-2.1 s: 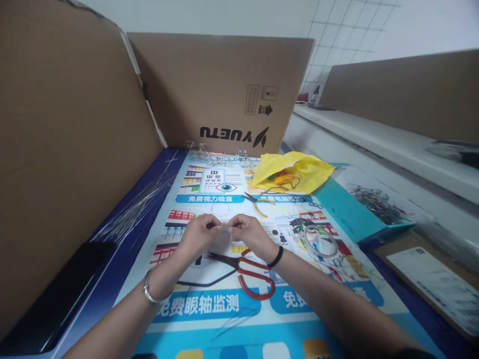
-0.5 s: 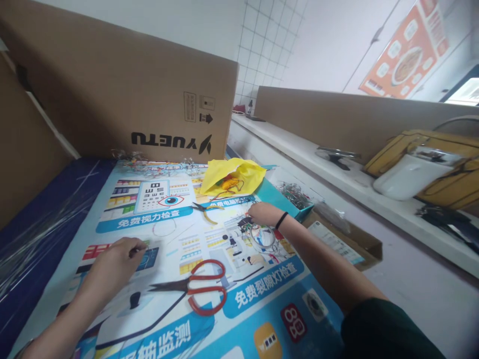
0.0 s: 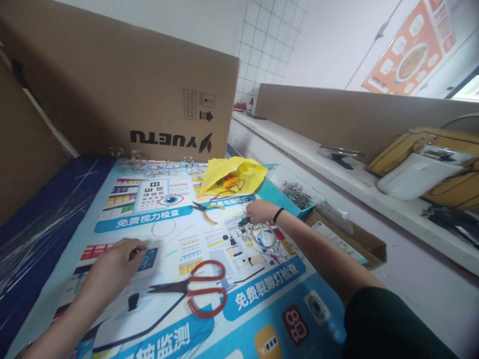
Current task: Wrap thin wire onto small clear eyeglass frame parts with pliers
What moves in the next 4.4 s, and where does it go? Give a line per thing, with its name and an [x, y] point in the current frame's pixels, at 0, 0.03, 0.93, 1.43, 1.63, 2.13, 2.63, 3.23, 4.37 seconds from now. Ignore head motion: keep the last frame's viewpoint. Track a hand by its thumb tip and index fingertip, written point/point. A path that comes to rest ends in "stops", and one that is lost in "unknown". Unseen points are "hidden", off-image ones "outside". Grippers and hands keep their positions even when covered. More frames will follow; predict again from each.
thin looped wire frame piece: [159, 234] [159, 234] [154, 238] [151, 240] [131, 243] [112, 249] [114, 248] [115, 249] [122, 250]
right hand: [253, 219]/[252, 216] [253, 219]/[252, 216] [253, 220]/[252, 219] [162, 298]/[162, 292] [110, 343]/[108, 337] [83, 357]/outside [82, 348]/outside [107, 327]/[104, 341] [229, 233]/[228, 229]

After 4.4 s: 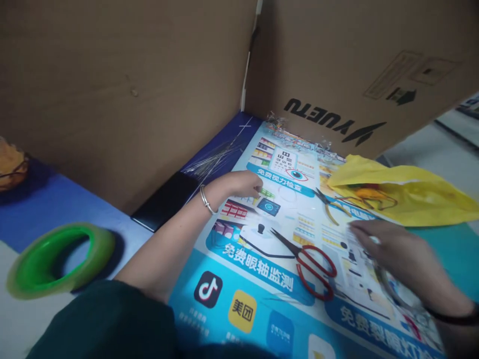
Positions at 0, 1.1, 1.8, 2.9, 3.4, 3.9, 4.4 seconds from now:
right hand: [366, 247]/[362, 241] [238, 242]/[239, 247] [243, 239]/[247, 245] [243, 247]/[242, 248] [248, 247]/[237, 245] [288, 234]/[284, 234] [285, 239]/[272, 234]

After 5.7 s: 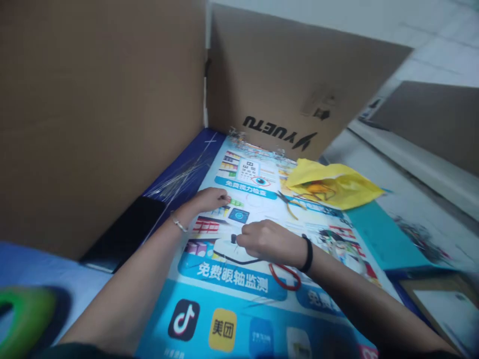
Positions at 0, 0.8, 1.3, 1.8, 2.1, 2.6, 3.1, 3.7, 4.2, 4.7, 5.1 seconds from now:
yellow-handled pliers: [288, 201] [288, 201] [288, 201] [288, 201] [288, 201] [288, 201] [288, 201] [285, 200] [284, 193] [278, 185] [276, 190]
thin looped wire frame piece: [239, 201] [240, 201] [241, 196] [244, 204] [241, 206] [247, 201] [246, 202] [248, 200] [252, 200] [265, 195] [264, 198]
left hand: [226, 202]/[225, 203] [230, 202]/[226, 203] [229, 197]/[224, 201] [236, 205]/[233, 207] [234, 209]/[232, 208] [234, 205]/[231, 208] [232, 207]/[229, 211] [233, 203]/[233, 208] [239, 197]/[239, 201] [267, 188]/[261, 192] [266, 190]/[260, 194]
right hand: [242, 243]/[244, 245] [395, 209]/[395, 212] [265, 199]/[265, 204] [248, 215]/[249, 216] [243, 212]/[246, 215] [266, 211]/[269, 215] [301, 202]/[301, 202] [289, 207]/[288, 200] [282, 195]/[288, 194] [273, 191]/[270, 191] [272, 194]/[269, 198]

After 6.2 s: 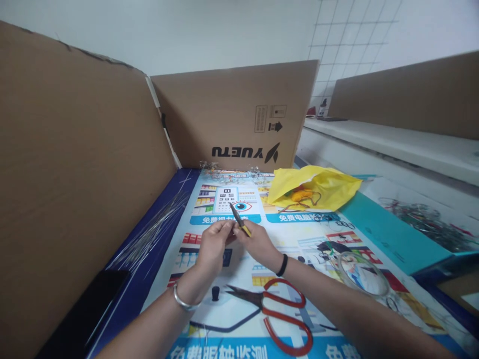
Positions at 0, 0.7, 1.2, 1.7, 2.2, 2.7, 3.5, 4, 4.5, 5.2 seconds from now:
yellow-handled pliers: [241, 223] [243, 228] [245, 229] [245, 229] [248, 228] [246, 220] [236, 234] [237, 234] [241, 235] [248, 226]
thin looped wire frame piece: [233, 228] [226, 230] [228, 230] [229, 230] [226, 227] [225, 225] [222, 236] [223, 236] [224, 232] [224, 225]
left hand: [234, 222]/[236, 224] [223, 216]/[225, 220] [226, 217]/[226, 221] [226, 218]/[226, 222] [224, 215]/[224, 222] [220, 214]/[221, 218] [227, 220]/[229, 223] [228, 221]/[229, 225] [229, 219]/[232, 223] [222, 218]/[224, 219]
right hand: [237, 230]/[237, 233] [250, 227]/[246, 219] [254, 225]/[247, 221] [254, 223]/[249, 220] [247, 232]/[250, 232] [247, 224]/[249, 215] [247, 230]/[239, 225] [247, 230]/[240, 226] [241, 241]/[246, 237] [245, 232]/[250, 228]

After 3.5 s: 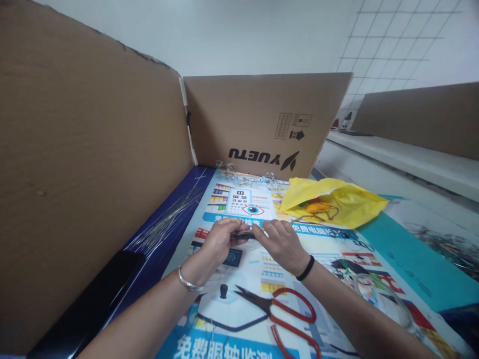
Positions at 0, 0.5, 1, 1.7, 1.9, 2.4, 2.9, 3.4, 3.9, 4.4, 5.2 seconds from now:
yellow-handled pliers: [251, 235] [252, 236] [253, 238] [261, 229] [261, 229] [268, 224] [273, 219] [274, 219] [267, 223] stops
thin looped wire frame piece: [236, 235] [237, 236] [237, 232] [238, 226] [240, 226] [245, 230] [250, 229] [243, 219] [239, 226] [238, 226] [242, 228]
right hand: [262, 234]/[253, 228] [261, 234]/[254, 229] [253, 244]/[258, 240] [258, 235]/[262, 232] [258, 234]/[263, 231] [266, 227]/[272, 225] [272, 223]/[278, 221] [271, 223]/[277, 222] [267, 225]/[270, 224] stops

